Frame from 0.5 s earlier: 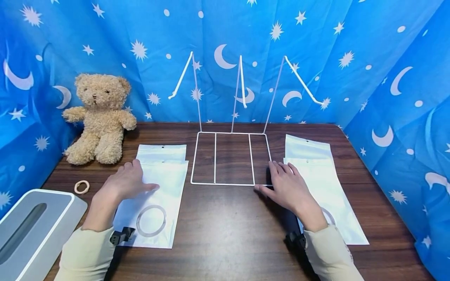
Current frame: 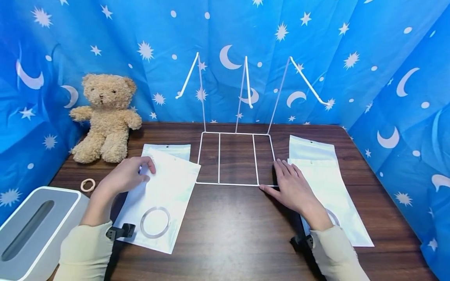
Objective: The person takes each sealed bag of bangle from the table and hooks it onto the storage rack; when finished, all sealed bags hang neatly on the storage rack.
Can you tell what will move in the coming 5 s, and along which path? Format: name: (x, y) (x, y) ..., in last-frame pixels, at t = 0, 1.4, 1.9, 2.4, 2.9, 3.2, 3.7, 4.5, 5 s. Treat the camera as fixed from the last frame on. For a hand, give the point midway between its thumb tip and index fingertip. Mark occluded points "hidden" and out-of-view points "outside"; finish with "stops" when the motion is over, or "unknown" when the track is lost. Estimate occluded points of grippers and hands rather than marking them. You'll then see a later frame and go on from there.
sealed bag with brown bangle: (157, 200) (181, 145) (183, 137) (186, 133) (197, 106) (200, 98) (198, 100) (200, 100) (202, 96)
left hand: (154, 175) (157, 130) (155, 120) (158, 113) (176, 90) (181, 82) (180, 84) (176, 90) (159, 122)

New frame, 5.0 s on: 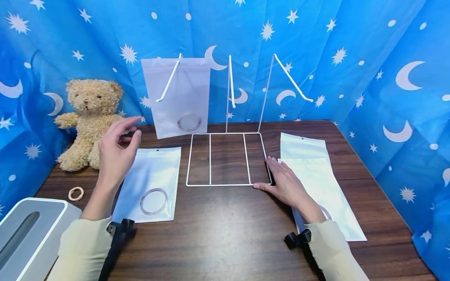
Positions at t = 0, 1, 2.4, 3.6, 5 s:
sealed bag with dark bangle: (151, 183) (150, 183) (176, 158) (224, 147) (226, 110)
left hand: (143, 124) (145, 173) (158, 147) (200, 135) (209, 98)

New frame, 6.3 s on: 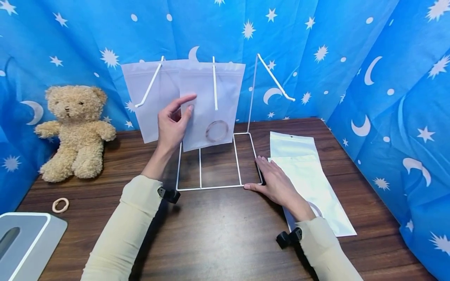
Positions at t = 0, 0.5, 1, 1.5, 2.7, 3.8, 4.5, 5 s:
sealed bag with reddish-brown bangle: (314, 194) (314, 194) (314, 194) (314, 194) (307, 195) (292, 167) (299, 145) (294, 144)
left hand: (196, 102) (184, 131) (188, 165) (188, 169) (189, 173) unknown

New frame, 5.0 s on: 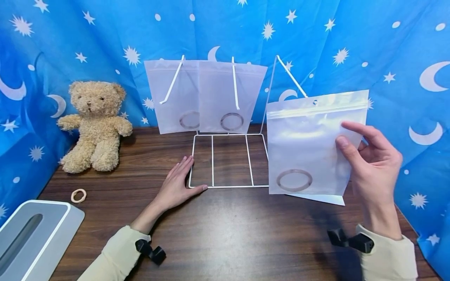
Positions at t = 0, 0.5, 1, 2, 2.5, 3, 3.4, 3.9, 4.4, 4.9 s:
sealed bag with reddish-brown bangle: (314, 145) (304, 148) (280, 122) (266, 107) (264, 104) (266, 97) stops
sealed bag with yellow bangle: (327, 198) (327, 198) (327, 198) (327, 198) (327, 198) (327, 198) (327, 198) (306, 168) (309, 168) (311, 169)
right hand: (346, 134) (334, 132) (316, 107) (303, 93) (302, 91) (322, 97) (336, 127) (329, 163) stops

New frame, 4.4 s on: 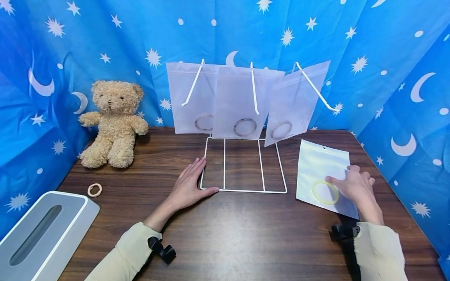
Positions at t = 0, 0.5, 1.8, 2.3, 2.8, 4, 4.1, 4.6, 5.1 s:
sealed bag with yellow bangle: (326, 177) (327, 178) hidden hidden (325, 153) (267, 153) (266, 152) (259, 124) (253, 116)

